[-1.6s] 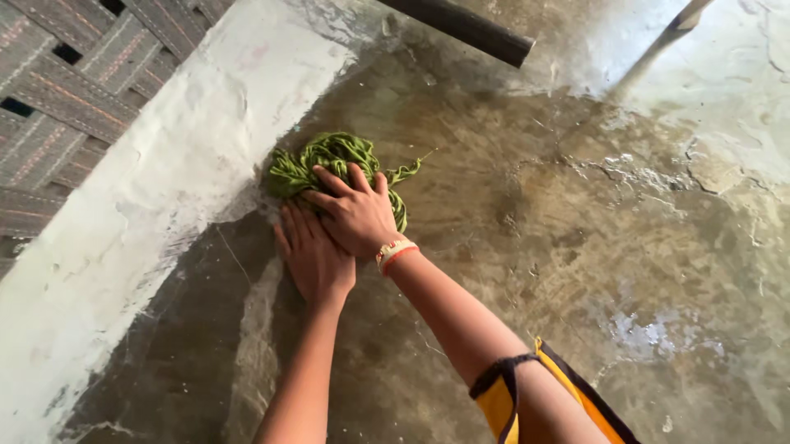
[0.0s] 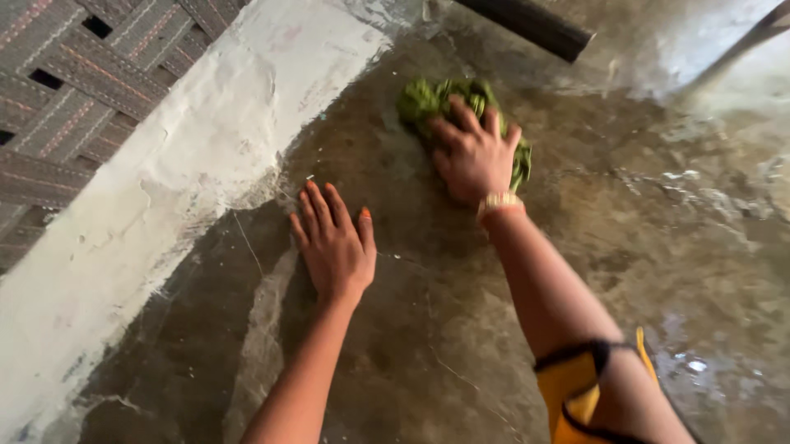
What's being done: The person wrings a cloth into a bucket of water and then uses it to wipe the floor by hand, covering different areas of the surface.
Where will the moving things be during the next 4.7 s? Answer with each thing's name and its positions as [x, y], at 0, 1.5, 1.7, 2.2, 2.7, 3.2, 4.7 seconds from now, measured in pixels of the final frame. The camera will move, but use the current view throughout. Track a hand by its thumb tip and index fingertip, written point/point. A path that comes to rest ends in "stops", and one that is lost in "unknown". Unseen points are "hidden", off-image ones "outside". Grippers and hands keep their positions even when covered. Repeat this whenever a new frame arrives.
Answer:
green cloth: [463, 126] outside [704, 165] [611, 173] outside [417, 200] [516, 212]
left hand: [364, 211]/[326, 183] [371, 203]/[336, 174] [370, 204]/[335, 174] [367, 205]/[333, 175] [374, 201]/[338, 172] [369, 212]/[335, 181] [381, 214]/[351, 186]
right hand: [439, 155]/[435, 123] outside [644, 171]/[678, 148] [583, 223]/[598, 186] outside [409, 245]/[405, 206] [486, 250]/[493, 210]

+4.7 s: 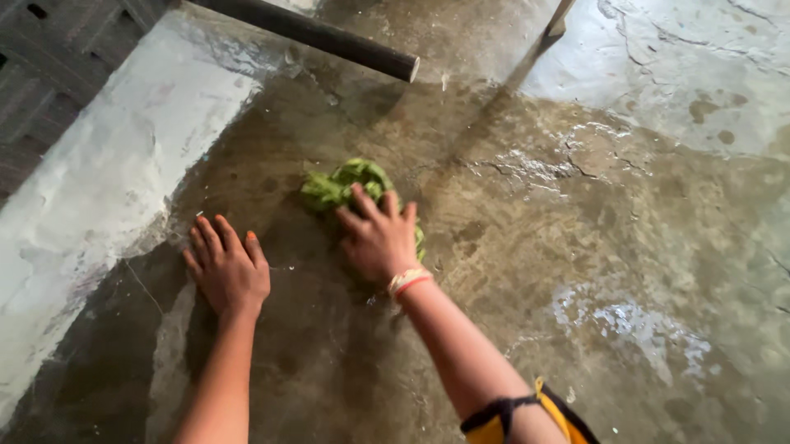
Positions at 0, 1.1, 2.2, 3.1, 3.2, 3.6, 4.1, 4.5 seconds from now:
green cloth: [364, 203] [349, 246] [515, 186] [704, 252] [708, 255] [461, 187] [459, 189] [676, 273]
left hand: [249, 235]/[216, 216] [256, 237]/[216, 216] [265, 237]/[228, 213] [266, 237]/[227, 215] [266, 238]/[227, 215] [265, 243]/[226, 220] [267, 241]/[228, 218] [261, 245]/[223, 222]
right hand: [349, 243]/[343, 207] [332, 296]/[333, 255] [477, 203]/[494, 177] [656, 245]/[688, 226] [669, 250]/[701, 234] [422, 221]/[436, 186] [451, 234]/[451, 197] [637, 262]/[673, 251]

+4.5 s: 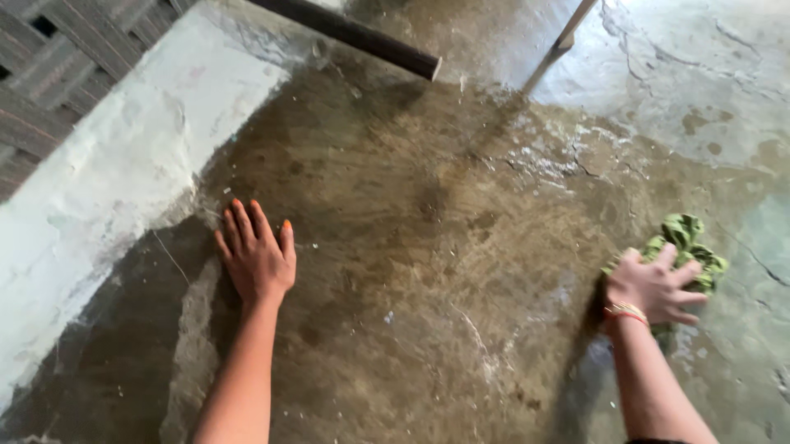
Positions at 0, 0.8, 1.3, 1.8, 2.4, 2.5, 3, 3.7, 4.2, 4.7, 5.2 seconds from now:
green cloth: [669, 265] [509, 201] [595, 201] [348, 198] [608, 161] [606, 168] [277, 200] [286, 116] [245, 190] [238, 145] [216, 235]
left hand: [287, 225]/[251, 202] [283, 226]/[247, 203] [280, 224]/[244, 201] [278, 224]/[244, 202] [278, 218]/[242, 195] [279, 217]/[242, 194] [265, 237]/[232, 213] [262, 233]/[224, 216] [226, 240]/[201, 221] [166, 255]/[110, 248] [164, 261]/[120, 245]
right hand: [634, 254]/[667, 245] [499, 237]/[506, 204] [550, 195]/[576, 177] [337, 237]/[323, 206] [576, 164]/[600, 143] [571, 168]/[596, 151] [277, 235]/[267, 205] [270, 139]/[259, 109] [247, 233]/[221, 208] [222, 176]/[207, 144] [210, 282]/[191, 257]

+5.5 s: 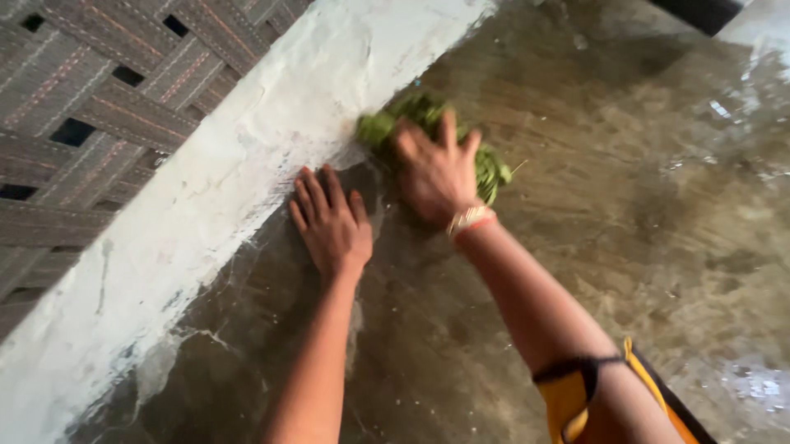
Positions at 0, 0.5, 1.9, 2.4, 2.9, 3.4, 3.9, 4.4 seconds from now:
green cloth: [430, 144] [399, 178] [419, 166] [422, 160] [421, 172] [424, 173] [435, 139] [403, 168]
left hand: [354, 193]/[323, 165] [353, 197]/[324, 169] [369, 196]/[336, 169] [379, 197]/[341, 161] [373, 195]/[340, 166] [367, 194]/[334, 157] [371, 194]/[336, 164] [358, 188]/[329, 166]
right hand: [407, 173]/[396, 126] [379, 210]/[360, 179] [387, 193]/[363, 149] [378, 207]/[378, 161] [370, 191]/[382, 171] [378, 188]/[397, 158] [391, 148]/[387, 120] [369, 176]/[366, 143]

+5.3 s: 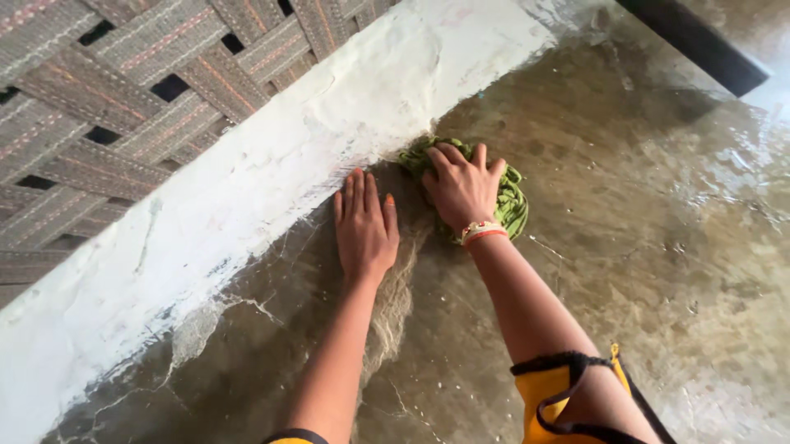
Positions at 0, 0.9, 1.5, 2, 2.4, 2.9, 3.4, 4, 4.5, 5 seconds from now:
green cloth: [467, 185] [471, 225] [483, 166] [516, 239] outside [587, 324] outside outside outside outside
left hand: [389, 200]/[367, 175] [387, 198]/[364, 171] [395, 203]/[371, 175] [408, 206]/[385, 176] [420, 211]/[392, 179] [439, 215]/[398, 190] outside/[769, 348] outside outside outside/[778, 399]
right hand: [428, 175]/[432, 150] [431, 217]/[436, 191] [441, 153]/[450, 133] [481, 240]/[492, 203] outside [560, 319]/[605, 286] outside outside outside outside

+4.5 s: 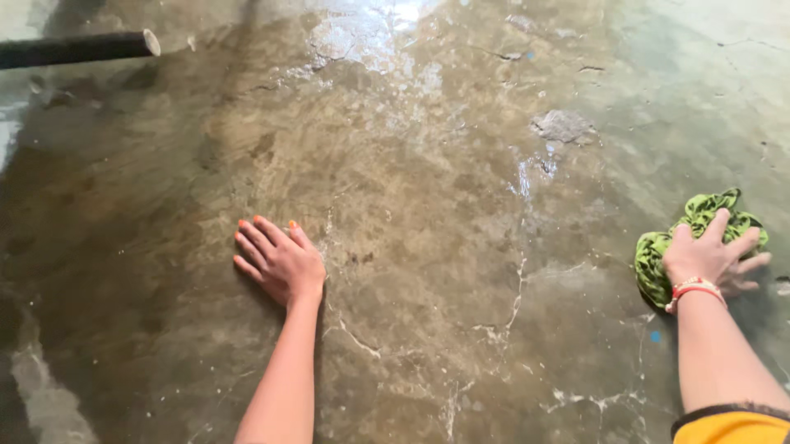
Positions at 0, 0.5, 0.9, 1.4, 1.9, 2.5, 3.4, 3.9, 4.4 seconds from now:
green cloth: [697, 244] [428, 214] [466, 205] [686, 257] [417, 239] [690, 286] [635, 255] [601, 259] [468, 245]
left hand: [292, 226]/[254, 219] [292, 234]/[254, 226] [298, 250]/[262, 229] [290, 260]/[252, 238] [301, 265]/[263, 243] [315, 278]/[272, 256] [314, 268]/[271, 245] stops
right hand: [672, 225]/[714, 208] [400, 237]/[408, 197] [445, 210]/[456, 174] [652, 237]/[700, 221] [407, 255]/[404, 216] [680, 266]/[723, 258] [615, 246]/[641, 221] [575, 253]/[606, 235] [463, 258]/[458, 222]

